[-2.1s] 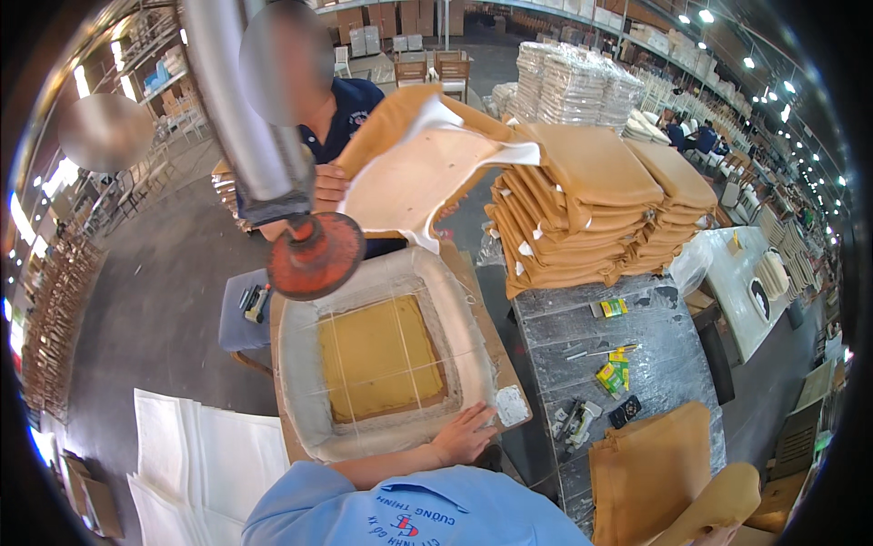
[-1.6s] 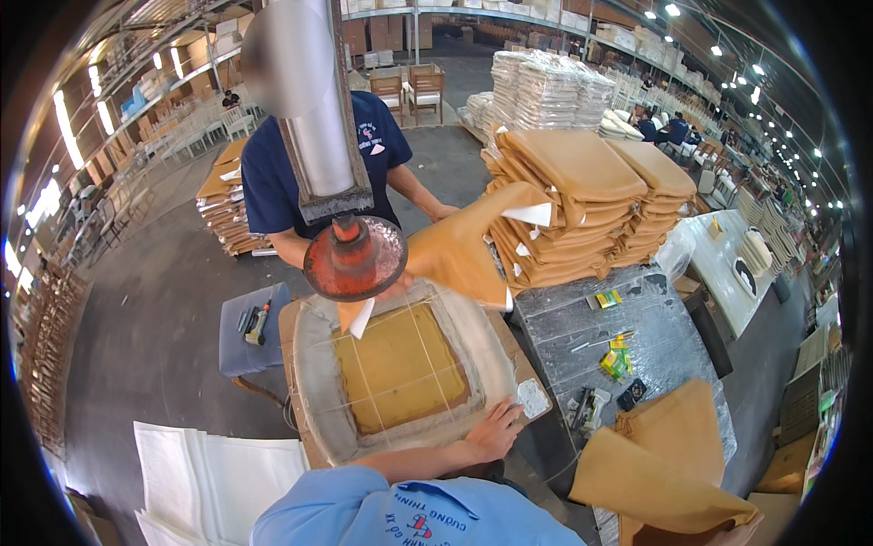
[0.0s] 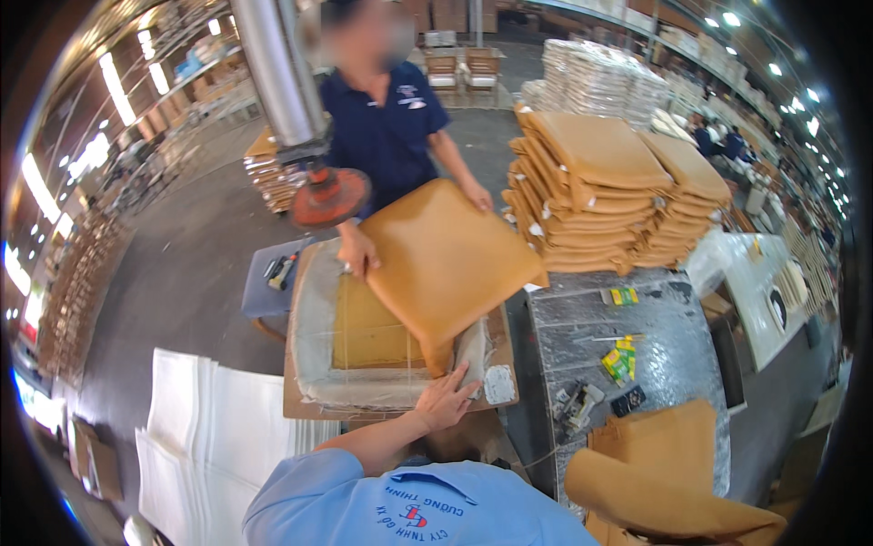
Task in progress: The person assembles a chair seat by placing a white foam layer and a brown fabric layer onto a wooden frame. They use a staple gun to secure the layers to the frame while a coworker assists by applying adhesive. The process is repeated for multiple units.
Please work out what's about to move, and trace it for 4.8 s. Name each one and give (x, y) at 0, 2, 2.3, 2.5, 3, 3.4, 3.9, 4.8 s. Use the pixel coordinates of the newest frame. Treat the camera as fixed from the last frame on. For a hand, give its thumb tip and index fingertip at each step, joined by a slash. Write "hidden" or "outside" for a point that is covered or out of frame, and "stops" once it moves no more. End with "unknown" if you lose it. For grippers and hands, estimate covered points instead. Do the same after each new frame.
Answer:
brown fabric sheet: (668, 505) (591, 347) (509, 346) (405, 340) (363, 255) (329, 169) (372, 280) (380, 322)
left hand: (468, 400)/(481, 379) (411, 427)/(431, 409) (420, 390)/(446, 375) (304, 330)/(331, 325) (237, 166)/(251, 166) (220, 168)/(235, 169) (274, 311)/(283, 312) (306, 405)/(313, 407)

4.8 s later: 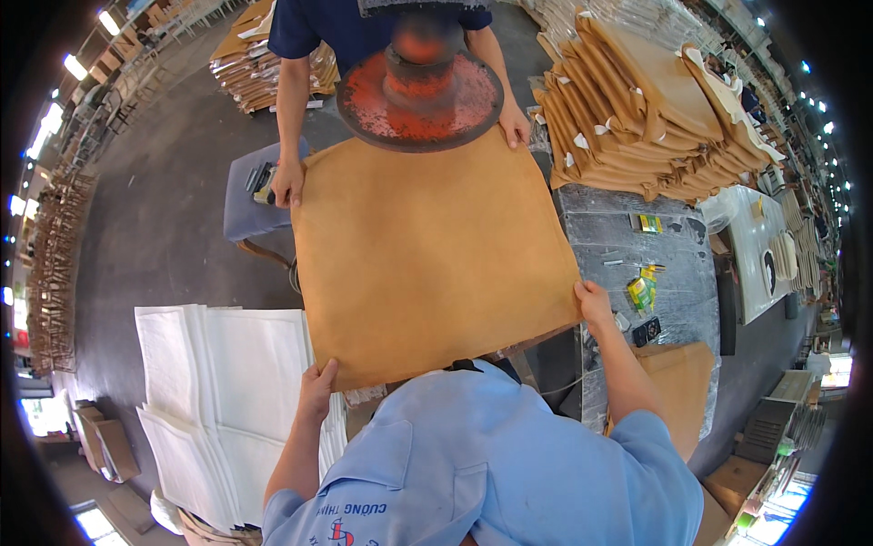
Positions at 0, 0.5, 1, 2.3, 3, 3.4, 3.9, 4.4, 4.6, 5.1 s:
brown fabric sheet: (431, 254) (430, 261) (413, 256) (325, 259) stops
plywood seat board with white foam: (183, 467) (183, 467) (183, 467) (183, 467) (160, 464) (148, 464) (113, 479) (124, 431) (159, 444) (229, 371)
left hand: (333, 358)/(339, 356) (336, 358)/(341, 352) (337, 356)/(343, 351) (220, 455)/(201, 462) (229, 467)/(208, 463) (210, 464)/(193, 455) (143, 499)/(134, 496) unknown
right hand: (572, 279)/(566, 286) (569, 277)/(562, 282) (541, 272)/(548, 264) (493, 325)/(502, 315) (493, 327)/(503, 319) (489, 333)/(500, 323) (497, 330)/(497, 316) (325, 247)/(319, 241) (263, 304)/(244, 297) (368, 382)/(336, 340)

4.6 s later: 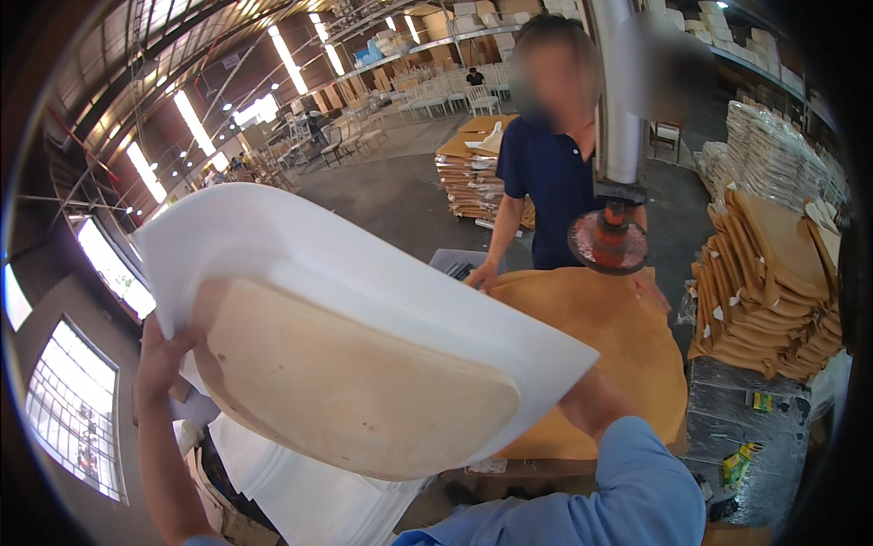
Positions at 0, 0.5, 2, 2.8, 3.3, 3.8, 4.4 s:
plywood seat board with white foam: (352, 352) (423, 361) (582, 342) (587, 354) (578, 352) (580, 352) (588, 351)
left hand: (194, 335)/(191, 306) (391, 247)/(398, 220) (473, 375)/(491, 373) (488, 412)/(486, 401) (486, 417)/(485, 397) (499, 411)/(485, 398) (489, 409)/(481, 401)
right hand: (463, 339)/(446, 331) (508, 420)/(497, 388) (685, 352)/(675, 354) (651, 384)/(659, 372) (646, 387)/(658, 381) (659, 393)/(671, 380) (648, 393)/(668, 393)

